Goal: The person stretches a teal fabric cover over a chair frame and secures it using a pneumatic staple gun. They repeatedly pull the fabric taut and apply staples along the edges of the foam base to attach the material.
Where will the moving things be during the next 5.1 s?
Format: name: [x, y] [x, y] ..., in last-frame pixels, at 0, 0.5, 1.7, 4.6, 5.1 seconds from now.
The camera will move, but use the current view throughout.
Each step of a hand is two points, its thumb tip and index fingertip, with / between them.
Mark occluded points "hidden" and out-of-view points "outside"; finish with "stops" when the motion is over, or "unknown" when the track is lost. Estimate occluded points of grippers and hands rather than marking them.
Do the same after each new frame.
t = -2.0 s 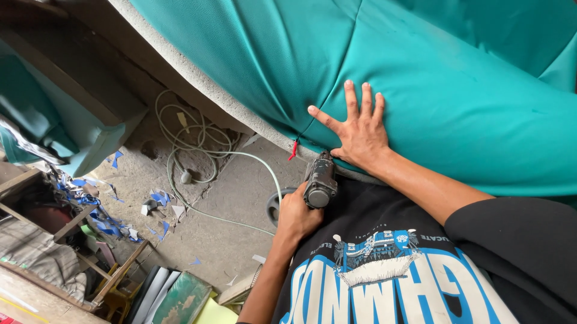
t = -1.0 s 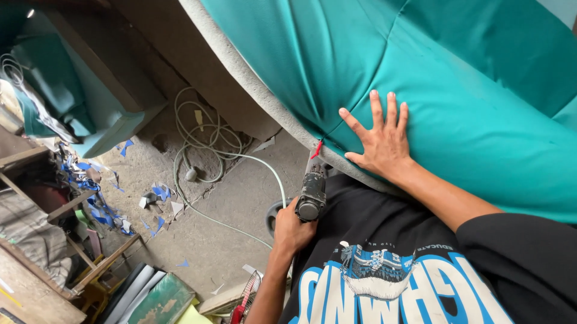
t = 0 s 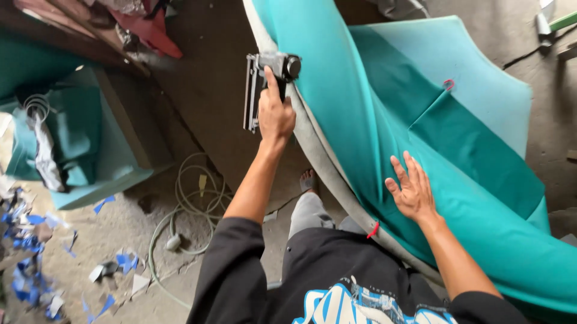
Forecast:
pneumatic staple gun: [269, 79] [298, 9] hidden outside outside
teal fabric cover: [406, 162] [406, 162] [421, 174] outside [377, 37]
left hand: [286, 101]/[265, 71] [302, 48]/[315, 15] [354, 167]/[337, 172] outside outside
right hand: [387, 181]/[392, 158] [387, 179]/[393, 155] [381, 182]/[377, 154] unknown

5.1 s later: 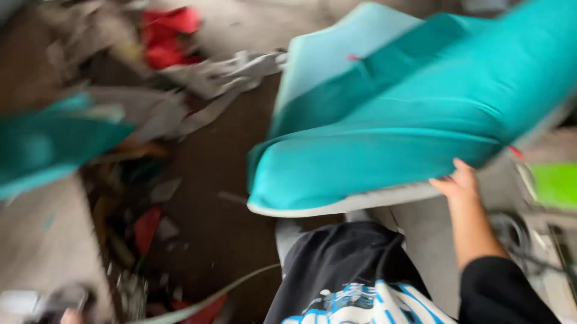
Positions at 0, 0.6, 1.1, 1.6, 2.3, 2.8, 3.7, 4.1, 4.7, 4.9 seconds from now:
pneumatic staple gun: [65, 306] [233, 274] [233, 274] [233, 274] [233, 274] [233, 274] [233, 274] hidden hidden hidden
teal fabric cover: [424, 103] [476, 94] [463, 95] [463, 86] [462, 88] [468, 95] [448, 100] [458, 96] [471, 98] [472, 95]
left hand: [95, 275]/[63, 295] [394, 186]/[385, 188] [394, 159]/[388, 161] [393, 139]/[392, 141] [390, 148]/[390, 149] [388, 151]/[388, 151] [392, 178]/[383, 182] [388, 183]/[386, 186] [441, 153]/[450, 159] [454, 150]/[460, 158]
right hand: [452, 155]/[442, 157] [464, 153]/[446, 161] [462, 152]/[446, 158] [454, 138]/[438, 141] [462, 142]/[442, 142] [487, 141]/[462, 140] [475, 173]/[482, 182] [460, 150]/[437, 123] [461, 146]/[426, 125] [470, 123]/[433, 110]

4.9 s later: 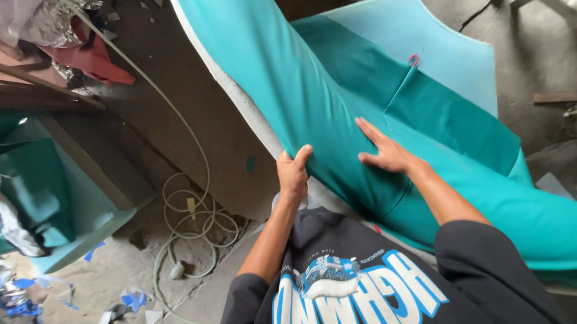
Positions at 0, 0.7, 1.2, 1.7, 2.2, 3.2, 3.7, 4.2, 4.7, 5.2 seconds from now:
teal fabric cover: [383, 135] [376, 148] [379, 138] [372, 126] [362, 128] [381, 165] stops
left hand: [311, 146]/[304, 156] [336, 174]/[332, 185] [349, 159]/[340, 163] [338, 171]/[338, 177] [335, 177]/[335, 188] [340, 193]/[331, 207] [337, 189]/[328, 199] [338, 189]/[329, 198] [357, 211]/[329, 204] [349, 205]/[327, 203]
right hand: [357, 162]/[357, 125] [358, 174]/[360, 125] [356, 177]/[357, 123] [335, 181]/[326, 121] [333, 186]/[325, 119] [353, 205]/[328, 169] [347, 201]/[320, 167] stops

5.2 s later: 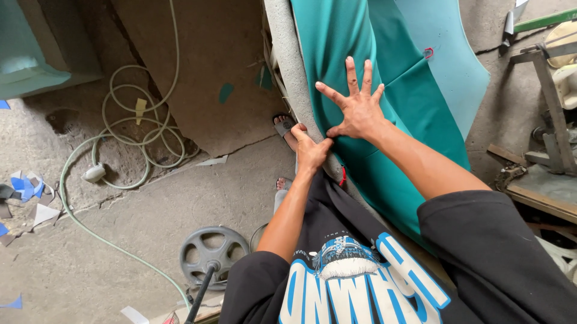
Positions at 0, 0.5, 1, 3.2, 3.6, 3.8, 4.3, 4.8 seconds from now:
pneumatic staple gun: hidden hidden hidden outside outside [171, 121] [232, 167] [310, 174]
teal fabric cover: [379, 103] [374, 105] [371, 94] outside outside outside [354, 128] [340, 131]
left hand: [329, 140]/[306, 132] [331, 143]/[306, 132] [326, 140]/[302, 129] outside outside [179, 134]/[173, 140] [237, 206]/[221, 173] [302, 201]/[297, 195]

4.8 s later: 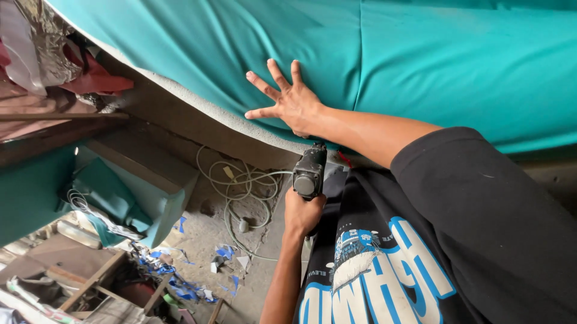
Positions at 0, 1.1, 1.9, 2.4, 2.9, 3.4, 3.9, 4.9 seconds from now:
pneumatic staple gun: [310, 172] [313, 174] [317, 174] [293, 223] [268, 218] [177, 201] [117, 158] outside
teal fabric cover: [361, 63] [359, 76] [360, 68] [372, 26] [372, 26] [372, 26] [372, 26] [316, 5]
left hand: [319, 199]/[310, 198] [320, 201]/[309, 200] [322, 201]/[313, 203] [308, 239]/[307, 242] [277, 233]/[279, 230] [183, 218]/[190, 211] [126, 167]/[136, 166] outside
right hand: [293, 115]/[245, 112] [290, 114]/[244, 115] [292, 115]/[243, 112] [316, 138]/[270, 105] [351, 140]/[319, 99] [315, 125]/[332, 79] [173, 40]/[184, 5] outside

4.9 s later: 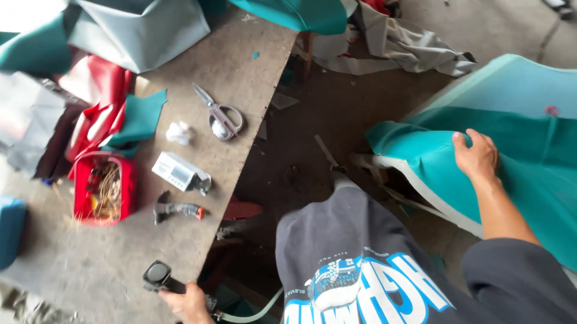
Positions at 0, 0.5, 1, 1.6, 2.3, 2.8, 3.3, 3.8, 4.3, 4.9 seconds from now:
teal fabric cover: [505, 171] [555, 197] [555, 197] [555, 197] [555, 197] [555, 197] [555, 197] [555, 197] [555, 197] [561, 202]
right hand: [457, 137]/[466, 132] [420, 235]/[436, 237] [416, 275]/[415, 277] outside outside outside outside outside outside outside

